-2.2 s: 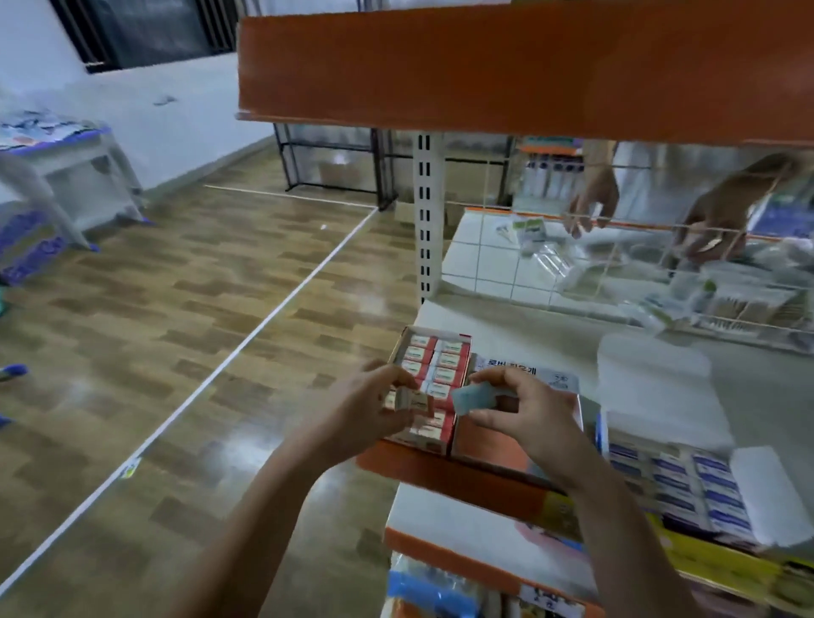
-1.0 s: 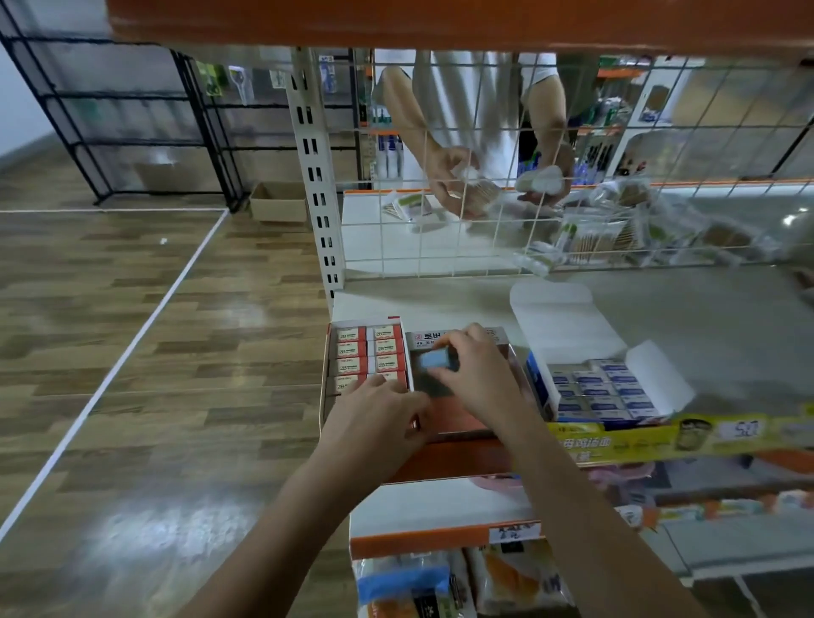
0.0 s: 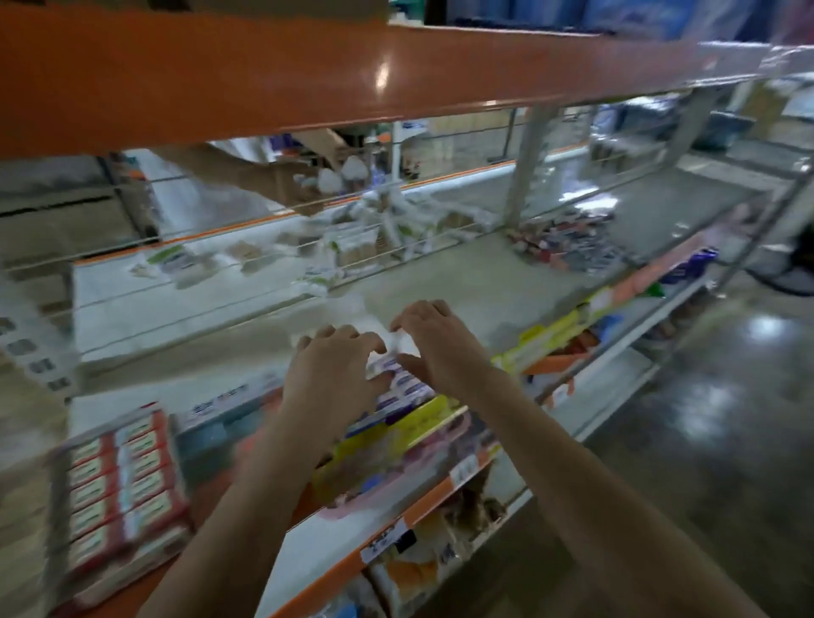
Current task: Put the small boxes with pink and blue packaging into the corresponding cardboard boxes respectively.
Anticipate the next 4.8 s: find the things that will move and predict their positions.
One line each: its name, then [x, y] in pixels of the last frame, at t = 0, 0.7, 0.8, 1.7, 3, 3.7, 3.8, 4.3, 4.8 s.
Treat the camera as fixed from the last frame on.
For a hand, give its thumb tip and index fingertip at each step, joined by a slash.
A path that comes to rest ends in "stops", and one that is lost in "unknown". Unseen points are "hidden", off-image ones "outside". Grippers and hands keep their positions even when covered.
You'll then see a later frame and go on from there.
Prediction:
small white and blue boxed eraser: hidden hidden hidden hidden [640, 223] [654, 216] [657, 217] [649, 224] [645, 229]
left hand: [395, 361]/[387, 339] [636, 305]/[619, 295] [643, 290]/[624, 283] [586, 232]/[586, 219] [637, 231]/[643, 225] [659, 212]/[648, 220] [660, 212]/[652, 220] [652, 224]/[651, 223] [647, 237]/[647, 225]
right hand: [396, 351]/[394, 321] [643, 311]/[639, 298] [651, 298]/[648, 286] [630, 247]/[626, 248] [667, 219]/[658, 218] [661, 212]/[660, 219] [664, 211]/[659, 219] [667, 212]/[660, 219] [655, 219]/[656, 222]

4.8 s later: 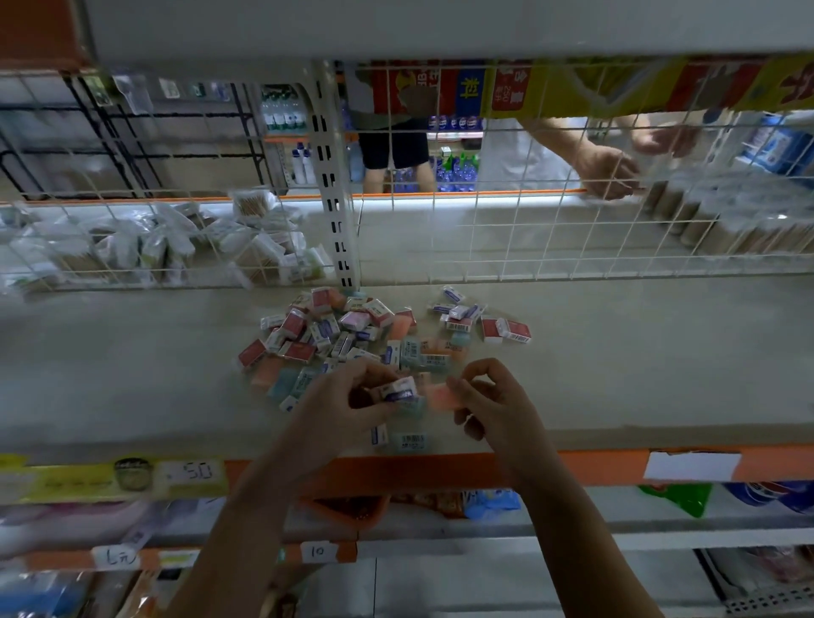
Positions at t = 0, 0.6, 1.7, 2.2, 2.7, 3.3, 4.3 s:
small white and blue boxed eraser: [398, 390] [78, 415] outside outside outside outside outside
pink eraser: [444, 396] [167, 403] outside outside outside outside hidden
left hand: [399, 406]/[402, 384] [86, 427]/[72, 402] outside outside outside outside outside
right hand: [449, 379]/[457, 386] [170, 426]/[170, 393] outside outside outside outside outside

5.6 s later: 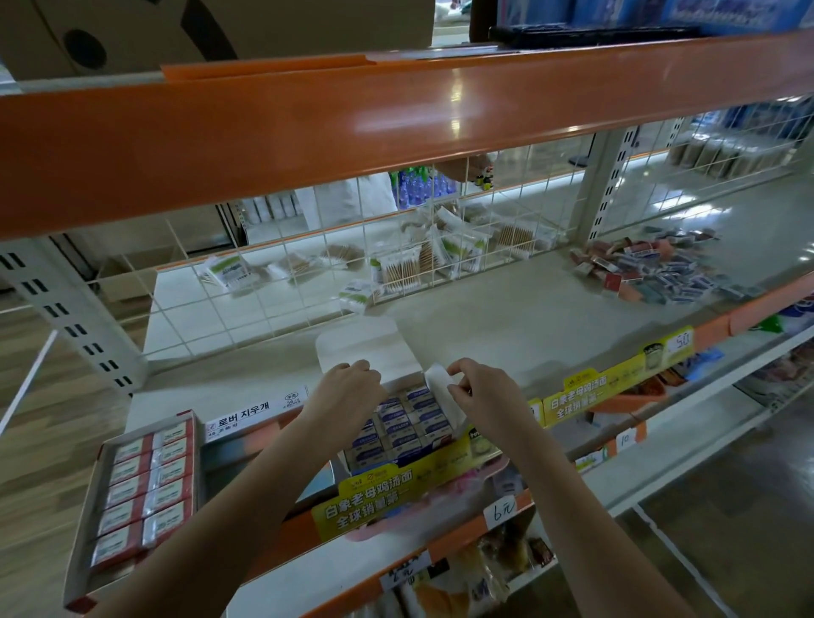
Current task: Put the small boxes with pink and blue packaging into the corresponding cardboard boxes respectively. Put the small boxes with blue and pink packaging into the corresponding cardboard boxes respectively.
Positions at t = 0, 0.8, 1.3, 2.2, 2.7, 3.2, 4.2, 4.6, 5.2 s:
light blue eraser: hidden hidden hidden hidden hidden [733, 268] [782, 244] [791, 247] [779, 250]
left hand: [356, 391]/[375, 393] [517, 357]/[511, 338] [742, 369]/[728, 345] [740, 278]/[717, 264] [697, 277]/[682, 253] [705, 273]/[696, 260] [770, 254]/[771, 242] [776, 248]/[771, 240] [766, 255]/[767, 243]
right hand: [448, 380]/[446, 364] [543, 367]/[548, 348] [770, 383]/[774, 362] [800, 285]/[792, 268] [731, 272]/[720, 270] [741, 267]/[730, 261] [795, 247]/[777, 240] [794, 237]/[787, 236] [782, 255]/[763, 236]

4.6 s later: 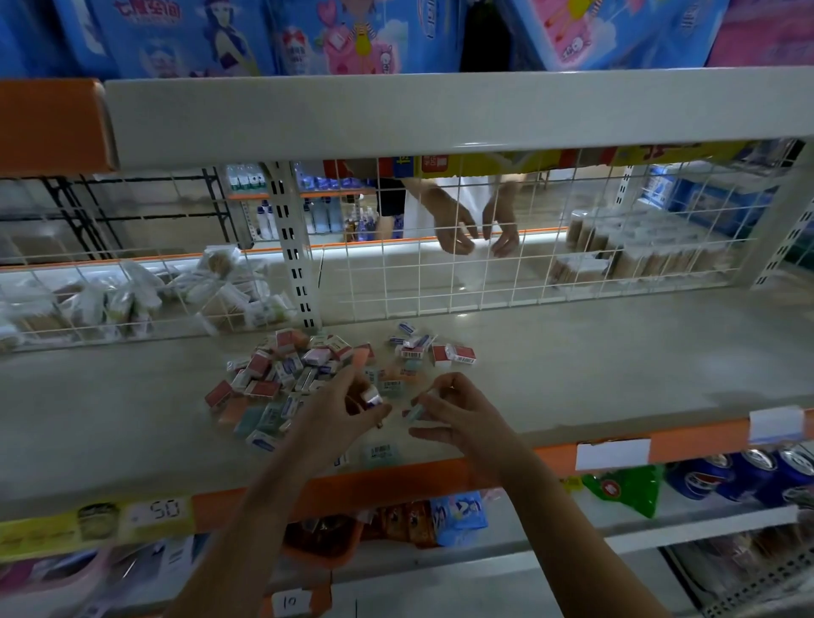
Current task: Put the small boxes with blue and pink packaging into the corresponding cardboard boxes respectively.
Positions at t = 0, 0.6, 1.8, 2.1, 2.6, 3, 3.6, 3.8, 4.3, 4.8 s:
small white and blue boxed eraser: [371, 399] [389, 404] [374, 397] [321, 402] [5, 488] outside outside outside outside outside
light blue eraser: [416, 410] [427, 408] [421, 398] [370, 396] [90, 464] outside outside outside outside outside
left hand: [391, 405]/[378, 392] [389, 412]/[392, 394] [371, 410]/[373, 392] [319, 413]/[319, 393] [16, 498]/outside outside outside outside outside outside
right hand: [421, 397]/[425, 392] [421, 418]/[418, 381] [417, 401]/[412, 385] [366, 415]/[364, 380] [81, 476]/[84, 446] outside outside outside outside outside

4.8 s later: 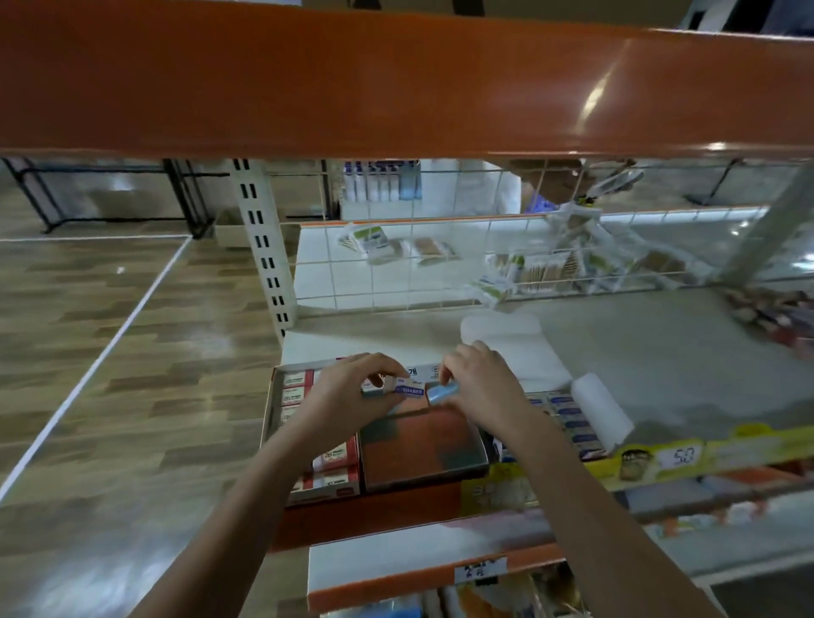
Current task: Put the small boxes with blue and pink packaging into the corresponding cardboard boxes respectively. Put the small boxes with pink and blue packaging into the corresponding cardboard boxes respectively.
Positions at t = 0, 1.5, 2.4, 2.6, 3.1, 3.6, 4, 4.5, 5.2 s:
small white and blue boxed eraser: [408, 387] [400, 387] [533, 380] [556, 393] hidden hidden hidden hidden hidden
left hand: [402, 393]/[410, 374] [396, 395]/[402, 375] [529, 380]/[534, 365] [553, 388]/[554, 373] [567, 379]/[558, 370] [674, 365]/[659, 356] outside outside outside
right hand: [441, 381]/[437, 372] [441, 393]/[439, 378] [586, 358]/[583, 350] [592, 377]/[595, 371] [596, 385]/[595, 373] [691, 389]/[690, 374] outside outside outside

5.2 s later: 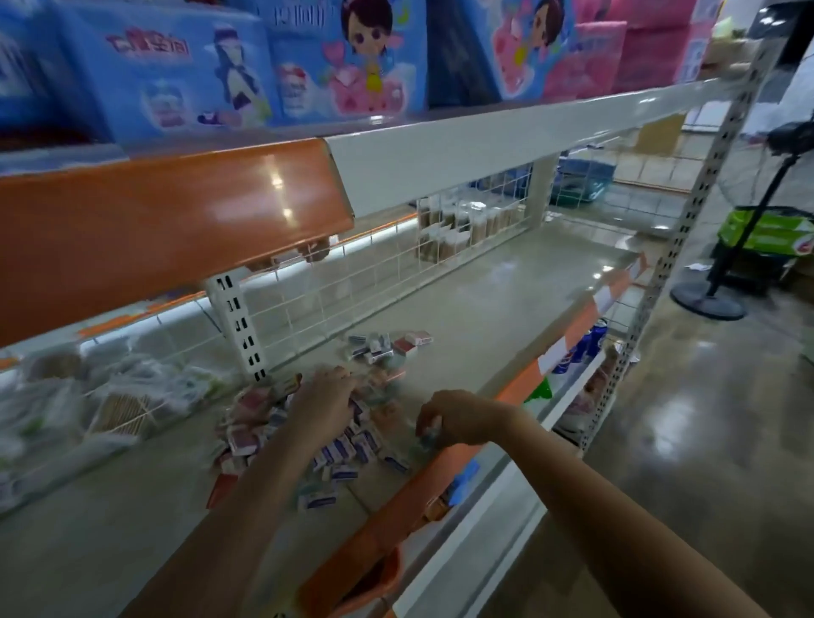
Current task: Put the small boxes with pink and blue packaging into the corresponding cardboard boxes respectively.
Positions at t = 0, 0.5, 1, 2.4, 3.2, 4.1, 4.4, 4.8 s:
light blue eraser: [430, 437] [420, 423] [418, 411] [334, 472] hidden hidden hidden hidden
left hand: [348, 399]/[361, 373] [349, 404]/[354, 389] [367, 401]/[359, 383] [292, 543]/[277, 526] unknown
right hand: [433, 437]/[416, 422] [417, 420]/[398, 410] [412, 409]/[384, 396] [355, 475]/[306, 447] unknown

